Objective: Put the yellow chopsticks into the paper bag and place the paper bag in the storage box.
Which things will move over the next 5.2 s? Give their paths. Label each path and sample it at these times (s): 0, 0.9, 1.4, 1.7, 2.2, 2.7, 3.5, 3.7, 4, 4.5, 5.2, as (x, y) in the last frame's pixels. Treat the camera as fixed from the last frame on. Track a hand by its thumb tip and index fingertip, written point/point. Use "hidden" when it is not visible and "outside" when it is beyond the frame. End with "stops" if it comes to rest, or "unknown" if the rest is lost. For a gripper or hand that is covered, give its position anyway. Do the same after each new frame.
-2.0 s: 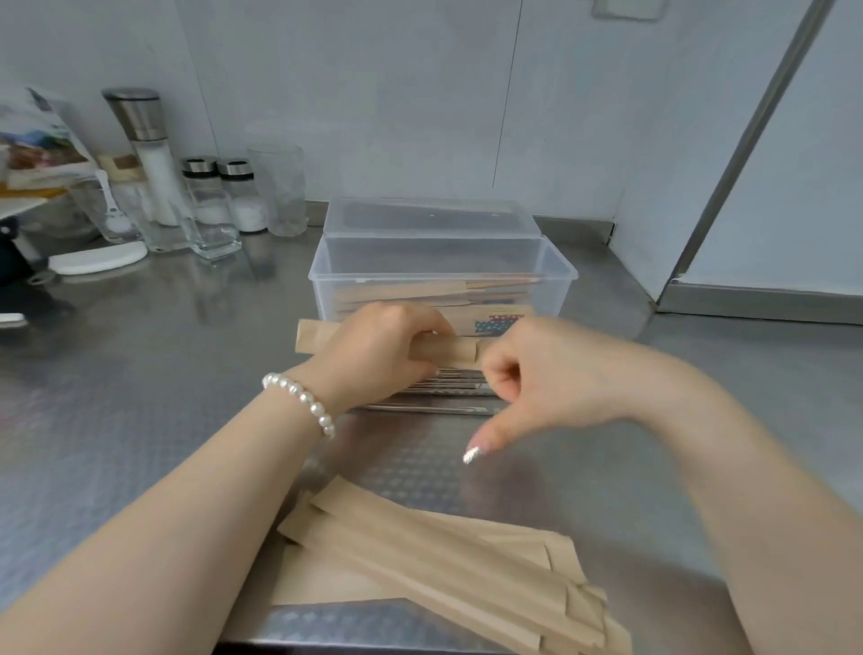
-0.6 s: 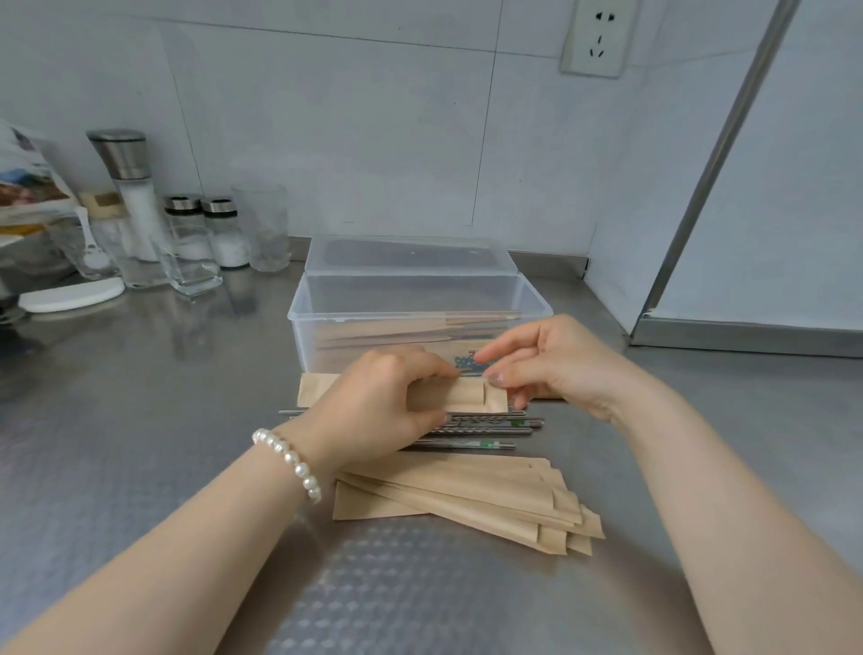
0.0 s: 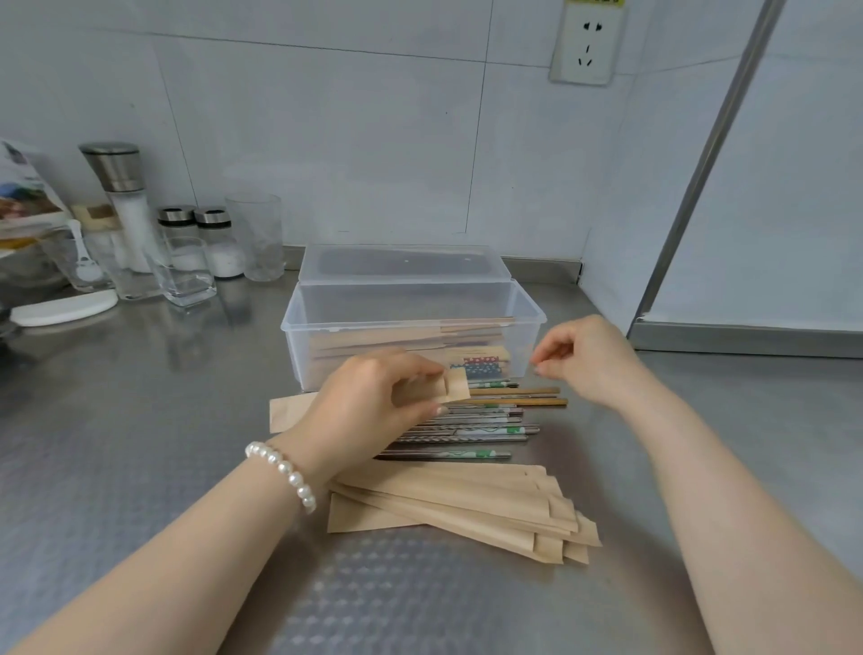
brown paper sleeve: (378, 400) (338, 380) (335, 380) (339, 385) (332, 395) (341, 401) (338, 395) (339, 392) (345, 387) (335, 384) (335, 387)
yellow wooden chopstick: (485, 390) (443, 376) (547, 328) (547, 327) (448, 362) (433, 384) (428, 383) (428, 377) stops
yellow wooden chopstick: (472, 402) (472, 402) (472, 402) (472, 402) (472, 402) (472, 402) (434, 394) (433, 393) (460, 334) (521, 312) (490, 344)
left hand: (442, 406)/(445, 367) (409, 374)/(406, 339) (407, 379)/(408, 342) (414, 382)/(411, 342) (419, 383)/(424, 347) (429, 397)/(432, 357) (413, 399)/(426, 352) (414, 396)/(425, 344) (418, 398)/(416, 346) (413, 393)/(403, 354) (415, 394)/(419, 351)
right hand: (533, 371)/(532, 368) (547, 342)/(546, 344) (665, 271)/(647, 299) (663, 273)/(651, 300) (547, 310)/(540, 332) (495, 367)/(486, 381) (534, 396)/(531, 388) (533, 395)/(536, 391) (554, 322)/(559, 321) (631, 275)/(623, 300) (594, 297)/(584, 315)

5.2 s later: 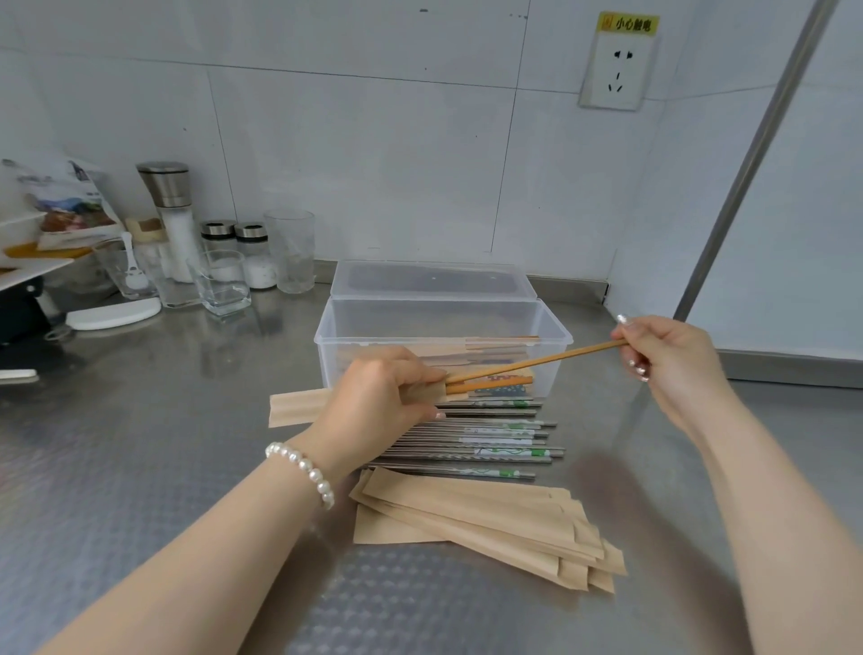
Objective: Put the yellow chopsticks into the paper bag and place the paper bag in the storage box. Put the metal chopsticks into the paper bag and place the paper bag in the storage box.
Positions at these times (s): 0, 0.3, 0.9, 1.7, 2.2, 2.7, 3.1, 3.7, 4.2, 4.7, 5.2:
brown paper sleeve: (367, 401) (365, 401) (368, 400) (421, 376) (479, 285) (395, 345) (407, 347) hidden hidden hidden hidden
yellow wooden chopstick: (454, 389) (454, 391) (457, 393) (509, 376) (570, 311) (468, 332) hidden hidden hidden hidden hidden
yellow wooden chopstick: (519, 365) (461, 381) (457, 385) (509, 366) (570, 305) (468, 325) hidden hidden hidden hidden hidden
brown paper sleeve: hidden hidden hidden hidden hidden hidden hidden (472, 505) (472, 462) (443, 417) (392, 404)
left hand: (441, 410)/(445, 368) (439, 409)/(446, 366) (440, 409)/(447, 367) (365, 294)/(398, 331) (302, 291)/(323, 299) (330, 299)/(350, 308) (350, 302)/(363, 313) (489, 513)/(481, 460) (484, 513)/(483, 459) (477, 456)/(475, 398) (463, 415)/(459, 381)
right hand: (622, 320)/(612, 338) (543, 354)/(530, 361) (513, 360)/(501, 363) (572, 306)/(516, 336) (617, 290)/(603, 281) (508, 293)/(505, 306) (514, 277)/(522, 308) (517, 332)/(517, 332) (506, 403)/(514, 431) (522, 413)/(515, 394) (489, 395)/(496, 386)

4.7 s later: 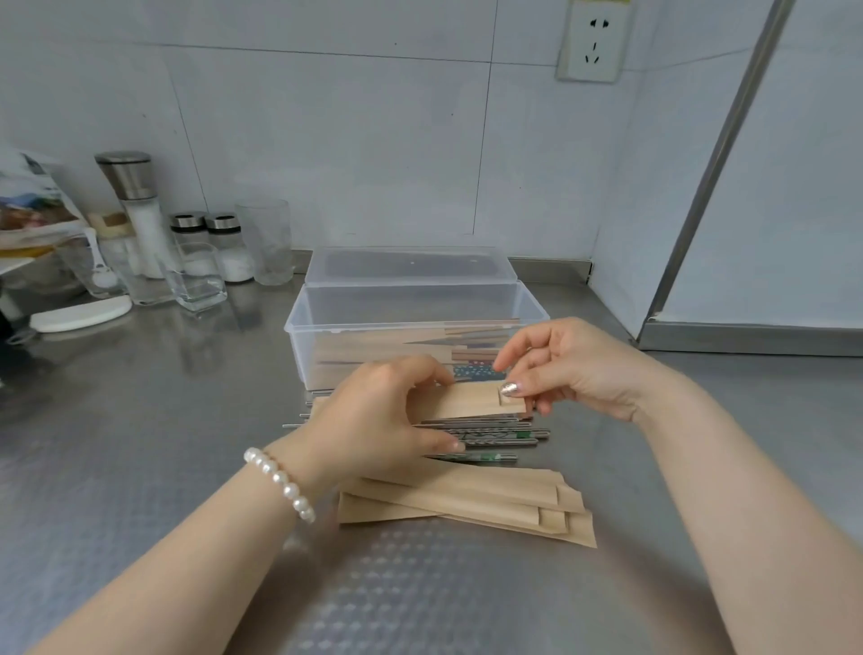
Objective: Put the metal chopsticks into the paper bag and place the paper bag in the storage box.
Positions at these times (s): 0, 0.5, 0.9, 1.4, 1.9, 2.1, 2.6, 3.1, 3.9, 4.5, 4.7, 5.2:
brown paper sleeve: (425, 404) (372, 393) (335, 385) (349, 397) (354, 403) (356, 404) (354, 393) (357, 396) (366, 401) (359, 396) stops
metal chopstick with spiral grip: hidden hidden hidden (433, 437) (436, 433) (437, 432) (498, 376) (555, 326) (451, 381) stops
metal chopstick with spiral grip: hidden hidden hidden hidden hidden hidden (428, 431) (428, 431) (428, 431) (428, 431) (435, 437) (438, 451)
left hand: (460, 442)/(457, 383) (445, 401)/(440, 367) (411, 381)/(401, 350) (417, 407)/(419, 369) (422, 406)/(428, 371) (424, 404)/(428, 373) (419, 396)/(419, 362) (428, 394)/(425, 352) (435, 405)/(438, 359) (431, 399)/(433, 350) stops
right hand: (505, 396)/(498, 377) (471, 380)/(477, 369) (492, 450)/(491, 444) (522, 437)/(515, 423) (522, 410)/(526, 406) (516, 412)/(523, 407) (568, 306)/(582, 308) (638, 281)/(646, 299) (491, 385)/(498, 382) (505, 404)/(502, 397) (512, 427)/(516, 422) (513, 467)/(517, 452)

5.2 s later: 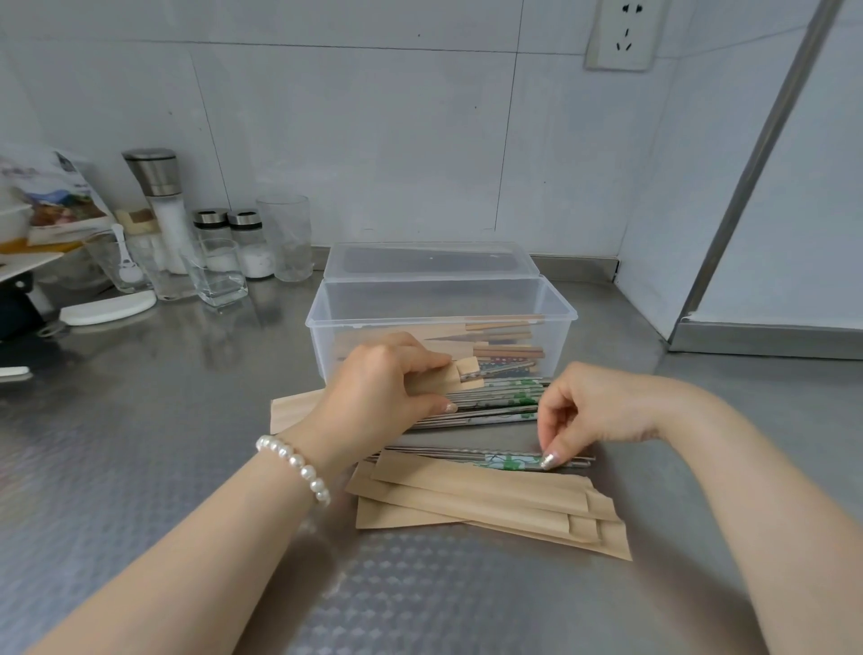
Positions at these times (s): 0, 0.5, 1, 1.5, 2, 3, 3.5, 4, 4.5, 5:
brown paper sleeve: (379, 396) (375, 394) (370, 388) (376, 388) (370, 390) (429, 386) (423, 295) (411, 324) hidden hidden
metal chopstick with spiral grip: (469, 375) (465, 374) (460, 362) (467, 368) (469, 379) (497, 370) (525, 277) hidden hidden hidden
metal chopstick with spiral grip: (461, 452) (475, 412) (585, 309) (476, 358) (468, 372) (492, 361) (517, 266) hidden hidden hidden
left hand: (452, 400)/(454, 349) (446, 398)/(450, 350) (441, 385)/(440, 339) (449, 387)/(452, 343) (452, 393)/(459, 359) (480, 384)/(461, 333) (331, 271)/(357, 259) (372, 286)/(396, 316) (493, 475)/(483, 423) (497, 527)/(502, 467)
right hand: (539, 471)/(543, 456) (557, 401)/(558, 398) (682, 259)/(672, 281) (551, 342)/(538, 341) (500, 328)/(475, 368) (523, 295)/(518, 344) (573, 205)/(549, 255) (502, 242)/(511, 297) (556, 308)/(554, 328) (546, 468)/(557, 456)

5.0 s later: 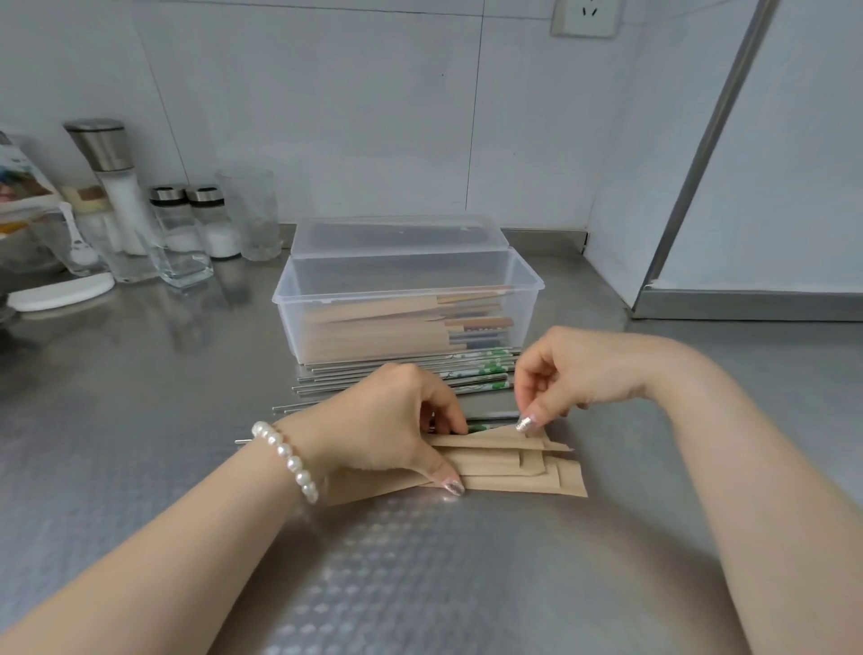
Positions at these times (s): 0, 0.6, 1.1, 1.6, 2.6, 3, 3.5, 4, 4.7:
brown paper sleeve: (452, 443) (420, 383) (392, 373) (365, 363) (334, 354) (339, 357) (338, 360) (337, 361) (356, 369)
metal chopstick with green pattern: hidden hidden hidden (396, 425) (396, 425) (395, 427) (493, 306) (530, 307) (445, 355)
left hand: (467, 487)/(472, 432) (454, 422)/(448, 362) (454, 396)/(452, 342) (434, 371)/(436, 326) (397, 360)/(399, 319) (403, 365)/(406, 324) (403, 362)/(404, 326) (404, 362)/(402, 319) (426, 376)/(431, 332)
right hand: (514, 431)/(524, 419) (473, 385)/(462, 368) (466, 367)/(465, 360) (486, 332)/(492, 332) (490, 406)/(492, 398) (454, 424)/(455, 417) (592, 251)/(581, 267) (630, 245)/(624, 271) (489, 296)/(494, 341)

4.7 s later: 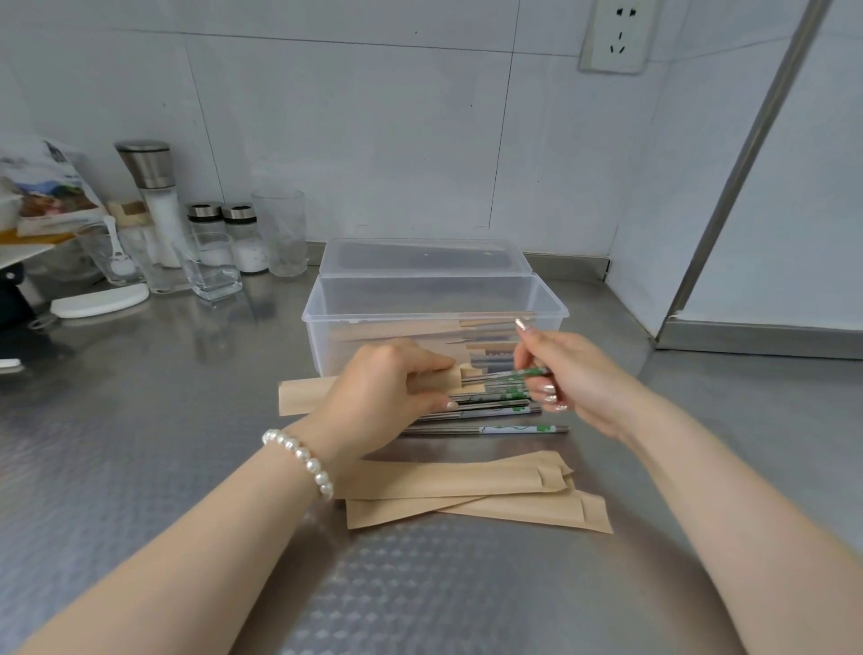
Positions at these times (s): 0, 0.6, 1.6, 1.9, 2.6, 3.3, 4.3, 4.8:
brown paper sleeve: (380, 389) (371, 381) (363, 382) (366, 384) (373, 388) (380, 393) (410, 321) (415, 330)
metal chopstick with green pattern: (469, 380) (457, 372) (450, 369) (453, 371) (460, 375) (472, 382) (479, 299) hidden
metal chopstick with green pattern: (450, 431) (450, 431) (511, 369) (533, 340) (473, 362) (471, 375) (474, 291) hidden
left hand: (449, 400)/(455, 355) (439, 388)/(443, 347) (429, 385)/(434, 347) (433, 390)/(434, 349) (440, 392)/(444, 351) (455, 397)/(459, 355) (366, 305)/(359, 283) (370, 305)/(361, 286)
right hand: (515, 322)/(519, 367) (514, 365)/(525, 374) (607, 294)/(596, 309) (647, 277)/(633, 299) (563, 317)/(551, 338) (494, 336)/(472, 367) (500, 257)/(488, 285) (473, 269)/(503, 326)

